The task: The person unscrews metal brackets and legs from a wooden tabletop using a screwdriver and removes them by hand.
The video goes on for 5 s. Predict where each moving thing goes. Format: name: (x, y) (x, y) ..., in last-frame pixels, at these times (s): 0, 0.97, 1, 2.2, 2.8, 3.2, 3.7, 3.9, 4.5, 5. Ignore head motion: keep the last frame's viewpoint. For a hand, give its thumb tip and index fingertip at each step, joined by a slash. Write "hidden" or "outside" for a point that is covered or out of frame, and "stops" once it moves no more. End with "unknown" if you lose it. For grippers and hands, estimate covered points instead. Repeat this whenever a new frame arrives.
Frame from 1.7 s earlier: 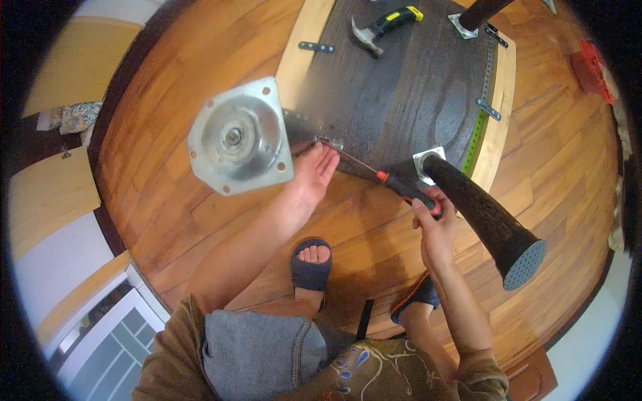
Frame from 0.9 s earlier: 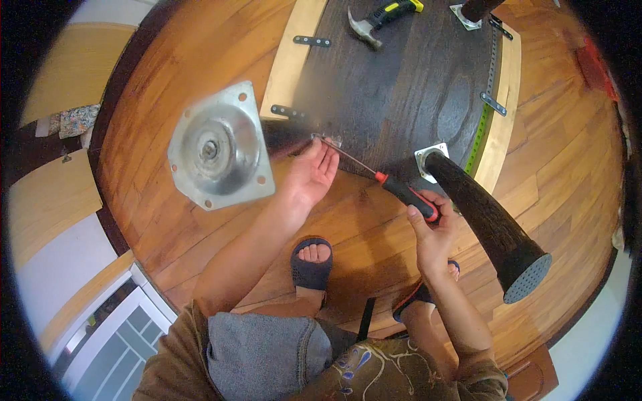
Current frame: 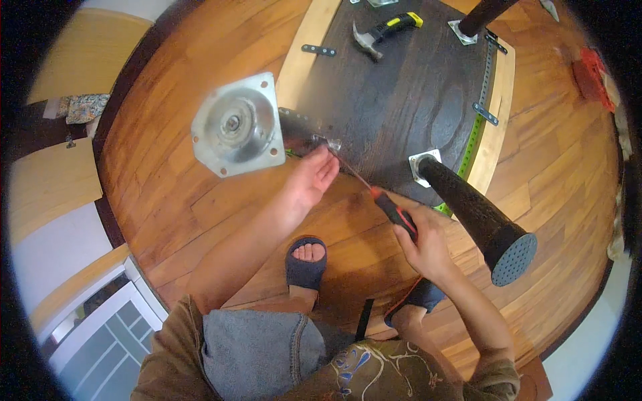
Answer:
red and black screwdriver: (380, 196) (397, 143) (396, 142) (392, 147) stops
left hand: (325, 151)/(326, 149) (322, 152)/(322, 146) (324, 150)/(324, 143) (336, 138)/(337, 139) (321, 140)/(322, 140) (319, 138)/(321, 139) stops
right hand: (409, 226)/(410, 209) (426, 152)/(433, 153) (427, 152)/(434, 154) (422, 156)/(429, 160) (420, 158)/(429, 153) (414, 159)/(421, 148) (406, 155)/(424, 153) (407, 152)/(423, 143) (408, 153)/(418, 142) (411, 160)/(419, 137)

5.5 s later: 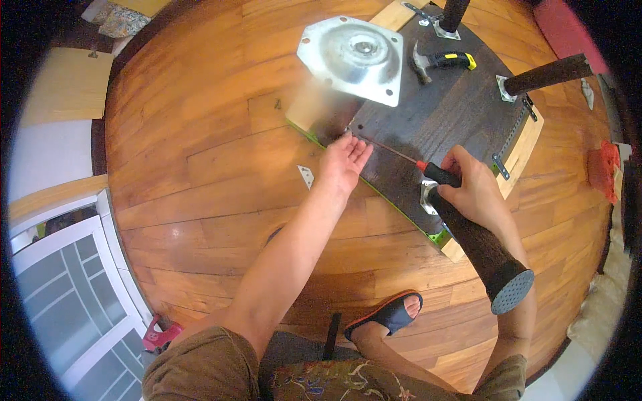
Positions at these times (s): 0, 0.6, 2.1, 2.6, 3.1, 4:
red and black screwdriver: (423, 166) (417, 166) (377, 149) (397, 155) (398, 160) (385, 167)
left hand: (347, 132)/(350, 136) (360, 157)/(357, 153) (310, 189)/(314, 189) (330, 128)/(342, 107) (329, 131)/(349, 112) (371, 131)/(385, 101)
right hand: (446, 185)/(452, 166) (441, 179)/(446, 165) (382, 143)/(414, 146) (406, 163)/(419, 173) (405, 162)/(422, 158) (394, 177)/(404, 185)

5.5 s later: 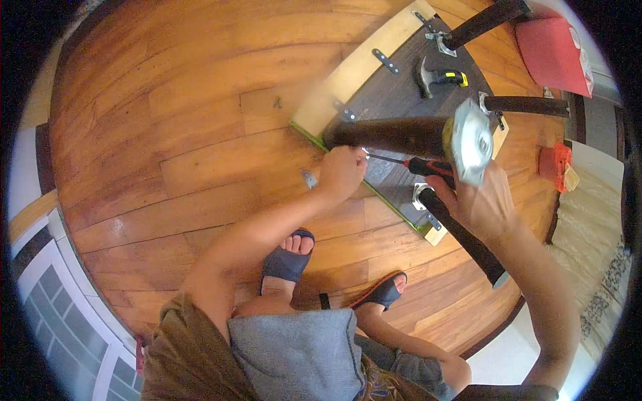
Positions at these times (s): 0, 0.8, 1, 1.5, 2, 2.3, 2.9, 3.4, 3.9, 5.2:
red and black screwdriver: (412, 164) (410, 171) (413, 171) (415, 177) (416, 172) (410, 174) (415, 171) (423, 172) (433, 172) (415, 175)
left hand: (364, 164)/(360, 162) (369, 158)/(365, 155) (369, 159)/(365, 155) (369, 158)/(365, 154) (366, 160)/(362, 157) (365, 159)/(360, 154) (357, 159)/(353, 156) (357, 158)/(354, 153) (356, 157)/(352, 153) (354, 158)/(342, 164)
right hand: (433, 180)/(443, 163) (434, 183)/(455, 165) (442, 193)/(458, 169) (444, 201)/(457, 164) (441, 190)/(457, 161) (428, 194)/(446, 178) (422, 188)/(442, 162) (419, 183)/(443, 160) (425, 177)/(451, 161) (425, 184)/(442, 172)

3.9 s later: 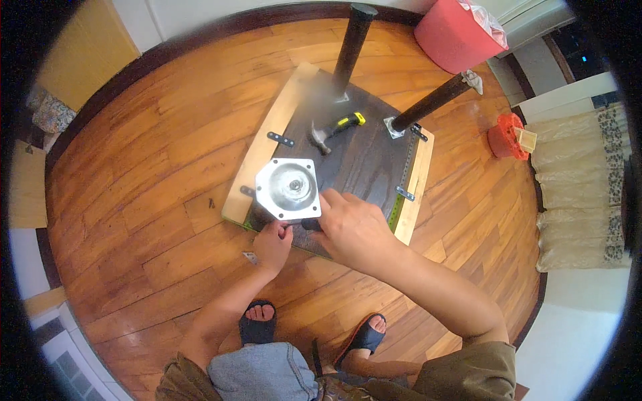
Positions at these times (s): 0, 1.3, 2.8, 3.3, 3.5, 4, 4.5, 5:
red and black screwdriver: (309, 224) (305, 230) (316, 225) (317, 240) (325, 233) (304, 225) stops
left hand: (288, 228)/(284, 226) (288, 229)/(280, 237) (289, 229)/(281, 236) (293, 249)/(289, 245) (273, 266)/(269, 261) (282, 236)/(278, 229) stops
right hand: (303, 230)/(324, 207) (317, 234)/(331, 217) (330, 228)/(338, 212) (329, 241)/(336, 223) (335, 230)/(347, 220) (322, 227)/(336, 220) (317, 227)/(329, 218) (319, 228)/(329, 216)

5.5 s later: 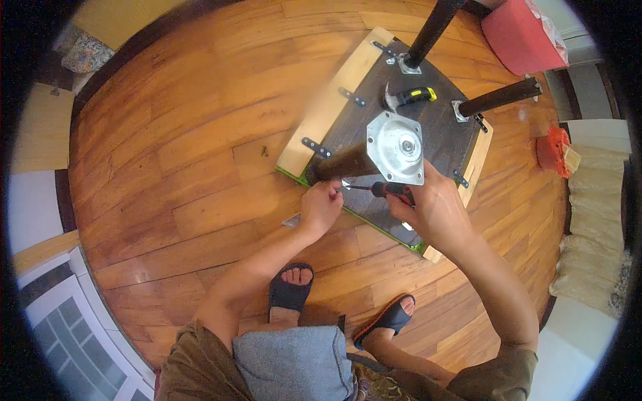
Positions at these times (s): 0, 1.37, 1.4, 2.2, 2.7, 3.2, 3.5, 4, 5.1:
left hand: (339, 194)/(338, 187) (341, 194)/(341, 185) (341, 194)/(341, 185) (343, 194)/(341, 183) (355, 188)/(350, 189) (357, 180)/(366, 186) (362, 179)/(370, 184) (365, 185)/(372, 187) (367, 185)/(371, 189)
right hand: (394, 198)/(407, 185) (393, 200)/(398, 183) (392, 201)/(397, 184) (386, 194)/(396, 186) (390, 195)/(405, 190) (401, 212)/(401, 192) (402, 190)/(412, 194) (411, 190)/(415, 193) (401, 214)/(404, 186)

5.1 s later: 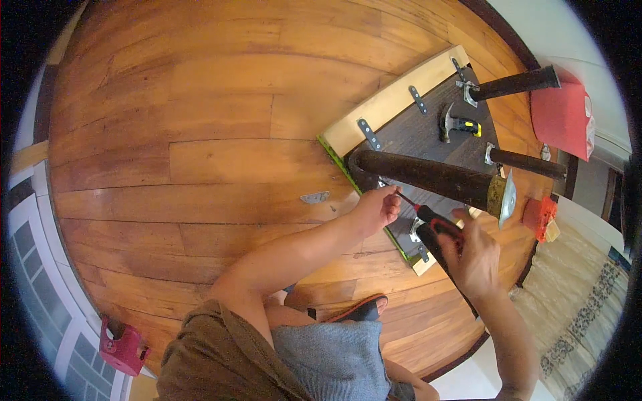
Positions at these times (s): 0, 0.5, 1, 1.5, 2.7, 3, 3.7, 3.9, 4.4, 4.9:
left hand: (394, 187)/(397, 192) (402, 190)/(405, 195) (399, 184)/(398, 196) (359, 146)/(366, 153) (364, 152)/(366, 157) (374, 173)/(376, 178) (376, 181)/(380, 186) (375, 184)/(373, 184) (376, 185)/(373, 181) (375, 184)/(372, 178)
right hand: (441, 239)/(454, 216) (448, 231)/(462, 218) (434, 240)/(452, 216) (413, 195)/(432, 189) (416, 214)/(430, 201) (429, 215)/(418, 241) (443, 235)/(455, 218) (444, 228)/(459, 215) (439, 240)/(458, 220) (437, 244)/(452, 225)

